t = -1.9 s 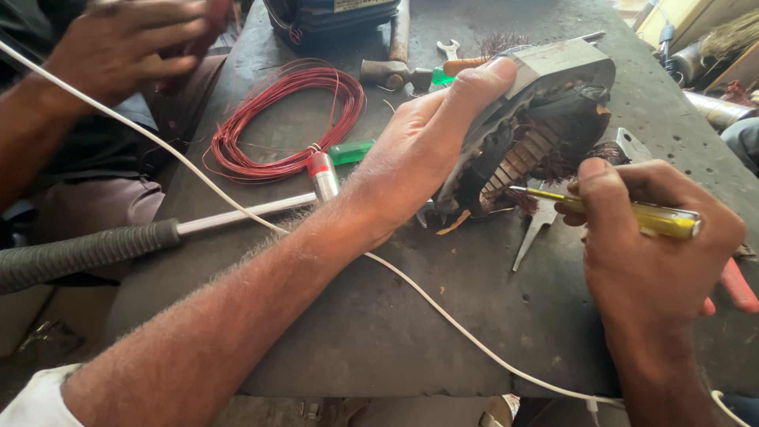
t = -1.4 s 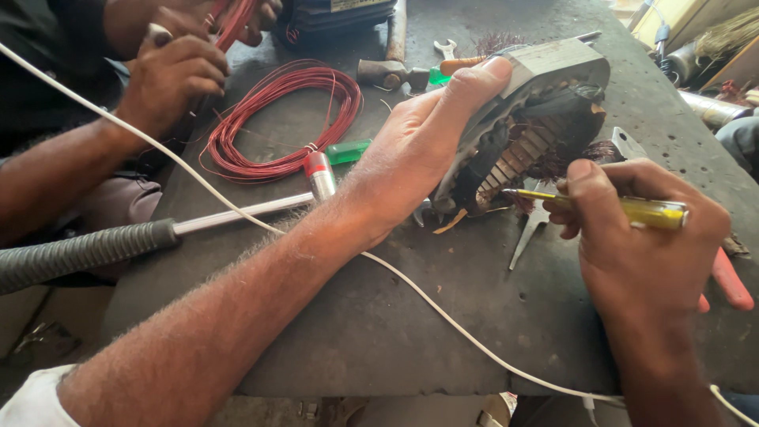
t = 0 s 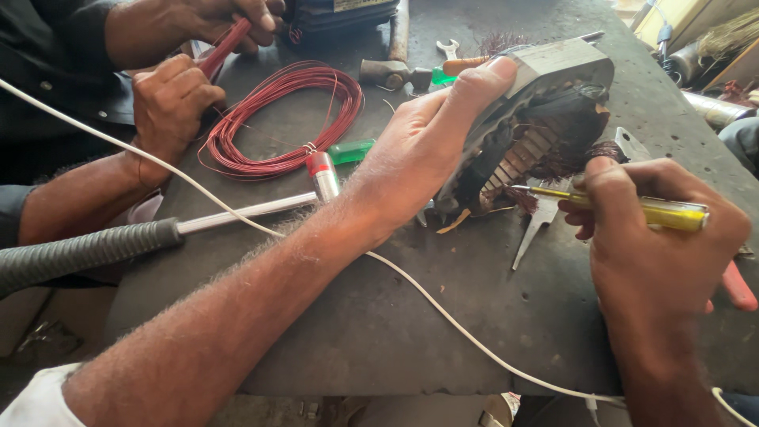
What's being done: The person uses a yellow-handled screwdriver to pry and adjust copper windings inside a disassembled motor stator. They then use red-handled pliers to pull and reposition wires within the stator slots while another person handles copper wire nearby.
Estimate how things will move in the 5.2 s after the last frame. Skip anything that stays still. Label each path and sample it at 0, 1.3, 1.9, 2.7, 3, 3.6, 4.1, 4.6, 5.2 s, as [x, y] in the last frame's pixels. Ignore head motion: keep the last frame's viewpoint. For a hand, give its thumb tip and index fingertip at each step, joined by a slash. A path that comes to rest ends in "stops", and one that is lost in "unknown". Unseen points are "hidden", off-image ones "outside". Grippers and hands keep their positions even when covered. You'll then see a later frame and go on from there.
yellow-handled screwdriver: [621, 205] [600, 200] [605, 199] [593, 202] [594, 201] [599, 202] [596, 200] [597, 196] [600, 190]
left hand: [491, 71]/[523, 108] [489, 69]/[522, 101] [491, 66]/[528, 102] [494, 55]/[532, 100] [499, 57]/[538, 110] [491, 68]/[531, 108] [497, 60]/[531, 103] [491, 67]/[529, 116] [497, 73]/[526, 112]
right hand: [602, 161]/[591, 183] [577, 166]/[569, 176] [581, 163]/[575, 174] [560, 164]/[560, 173] [563, 163]/[563, 173] [570, 162]/[567, 177] [568, 162]/[563, 174] [570, 160]/[565, 168] [582, 159]/[576, 164]

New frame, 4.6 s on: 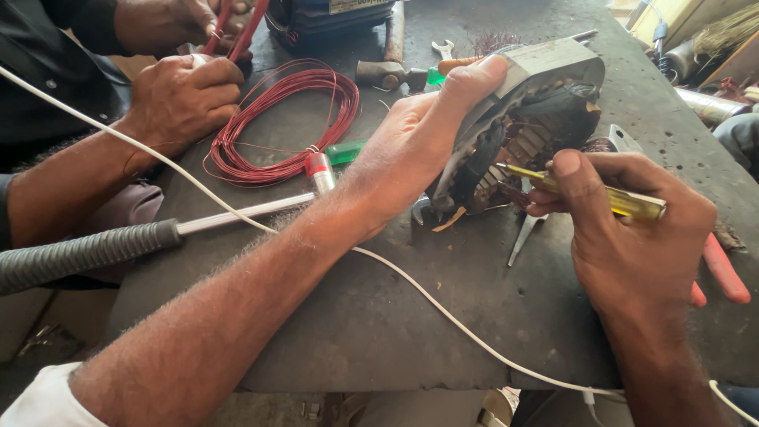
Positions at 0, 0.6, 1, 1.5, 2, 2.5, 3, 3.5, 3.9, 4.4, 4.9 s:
yellow-handled screwdriver: [591, 191] [593, 185] [596, 194] [581, 193] [582, 190] [581, 189] [595, 193] [596, 194] [644, 224] [554, 195] [545, 181]
left hand: [484, 65]/[522, 113] [489, 71]/[519, 110] [478, 55]/[510, 118] [477, 56]/[513, 119] [480, 64]/[518, 130] [487, 60]/[517, 132] [487, 44]/[527, 113] [482, 52]/[515, 131] [477, 63]/[514, 131] [477, 64]/[516, 118] [485, 56]/[522, 125]
right hand: [563, 155]/[559, 165] [574, 155]/[569, 160] [577, 154]/[574, 170] [553, 160]/[556, 170] [547, 158]/[541, 158] [554, 157]/[542, 155] [575, 147]/[568, 167] [578, 154]/[567, 171] [667, 164]/[650, 184] [515, 191]/[537, 183] [513, 171]/[521, 158]

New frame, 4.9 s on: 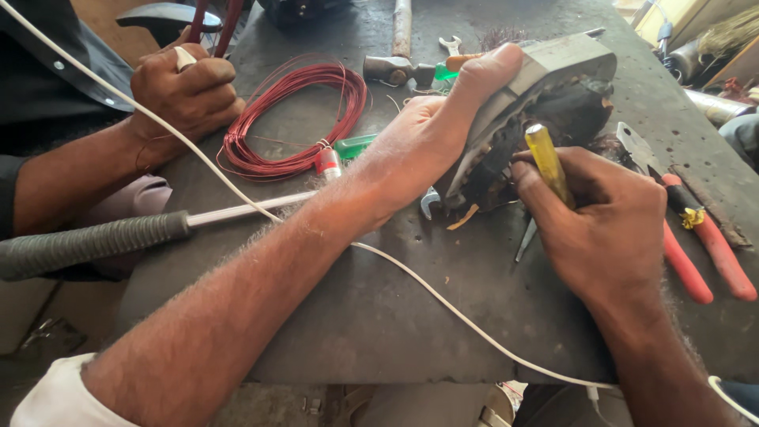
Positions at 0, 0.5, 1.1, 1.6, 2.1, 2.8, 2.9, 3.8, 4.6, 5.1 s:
yellow-handled screwdriver: [553, 178] [551, 179] [553, 182] [546, 187] [552, 177] [545, 157] [542, 158] [551, 188] [578, 177] [547, 214]
left hand: [497, 52]/[531, 122] [493, 47]/[528, 112] [504, 44]/[525, 110] [496, 52]/[514, 133] [497, 46]/[528, 111] [505, 60]/[528, 135] [518, 41]/[538, 118] [522, 15]/[471, 66] [502, 33]/[547, 108] [520, 36]/[551, 112]
right hand: [521, 168]/[529, 155] [521, 174]/[534, 172] [519, 187]/[540, 176] [515, 203]/[529, 178] [526, 175]/[541, 175] [542, 161]/[544, 133] [532, 168]/[544, 134] [526, 189]/[545, 175] [545, 167]/[562, 156] [521, 218]/[535, 172]

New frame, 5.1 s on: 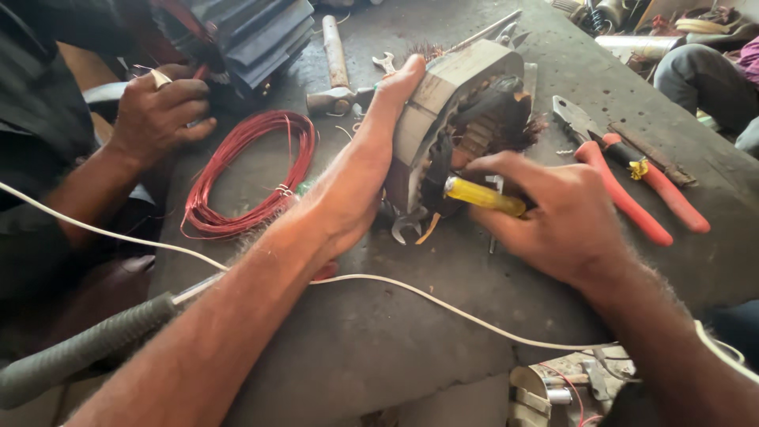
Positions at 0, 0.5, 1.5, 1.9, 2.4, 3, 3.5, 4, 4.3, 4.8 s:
yellow-handled screwdriver: [496, 202] [497, 205] [487, 206] [524, 180] [489, 182] [488, 170] [489, 196] [479, 203] [475, 199] [513, 183]
left hand: [414, 62]/[468, 113] [403, 66]/[459, 94] [410, 76]/[464, 116] [402, 79]/[451, 101] [393, 80]/[441, 99] [400, 78]/[458, 101] [398, 85]/[449, 106] [391, 84]/[444, 104] [394, 78]/[450, 110] [393, 77]/[450, 132]
right hand: [475, 211]/[474, 167] [472, 214]/[470, 171] [478, 218]/[466, 180] [497, 177]/[505, 157] [471, 191]/[479, 161] [469, 176]/[474, 146] [468, 205]/[462, 167] [462, 205]/[457, 168] [460, 207]/[452, 161] [482, 181]/[489, 156]

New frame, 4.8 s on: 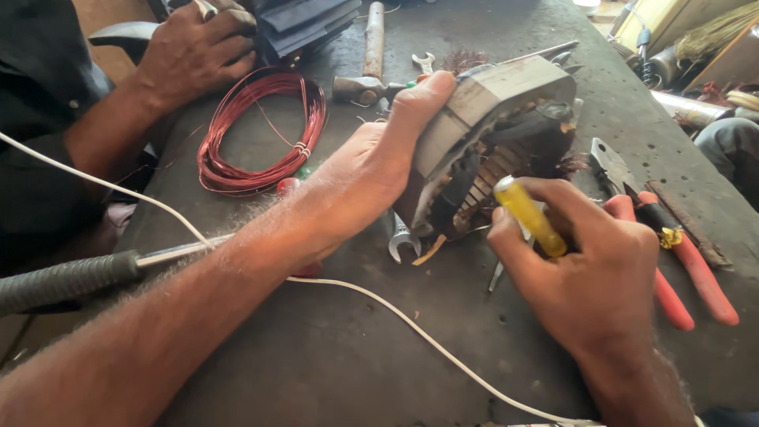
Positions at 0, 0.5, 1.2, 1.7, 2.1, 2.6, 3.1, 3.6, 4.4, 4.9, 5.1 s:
yellow-handled screwdriver: [535, 223] [520, 224] [611, 226] [563, 240] [567, 246] [570, 234] [575, 220] [587, 224] [567, 235] stops
left hand: [431, 76]/[478, 150] [429, 80]/[478, 161] [419, 84]/[473, 155] [424, 83]/[472, 166] [426, 78]/[474, 147] [422, 85]/[472, 161] [424, 85]/[471, 158] [421, 81]/[467, 153] [436, 74]/[492, 157] [429, 86]/[487, 142] [435, 79]/[485, 140]
right hand: [501, 212]/[516, 187] [493, 222]/[511, 202] [551, 186]/[553, 178] [513, 217]/[517, 208] [518, 226]/[517, 215] [524, 214]/[519, 210] [541, 192]/[526, 193] [555, 198]/[542, 190] [524, 207]/[519, 197] [525, 208]/[522, 196] [529, 210]/[526, 196]

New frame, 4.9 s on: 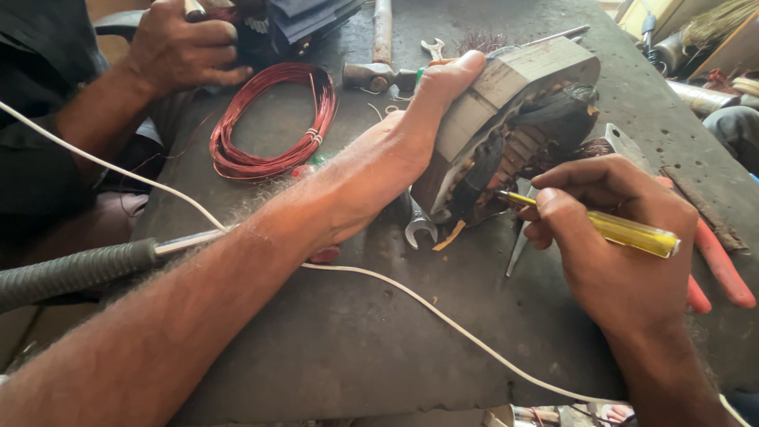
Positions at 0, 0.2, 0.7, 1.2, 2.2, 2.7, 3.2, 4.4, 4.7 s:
yellow-handled screwdriver: [593, 222] [597, 224] [593, 224] [597, 224] [584, 219] [575, 226] [573, 222] [573, 218] [562, 213]
left hand: [459, 62]/[512, 124] [466, 55]/[510, 122] [468, 58]/[507, 122] [468, 57]/[509, 126] [462, 56]/[503, 117] [468, 56]/[507, 91] [463, 60]/[509, 97] [454, 70]/[452, 165] [445, 76]/[470, 137]
right hand: [549, 192]/[545, 181] [553, 194]/[549, 181] [548, 189]/[559, 167] [550, 185]/[565, 163] [542, 193]/[555, 172] [534, 204]/[538, 194] [525, 202]/[533, 187] [537, 203]/[539, 186] [531, 203]/[538, 190]

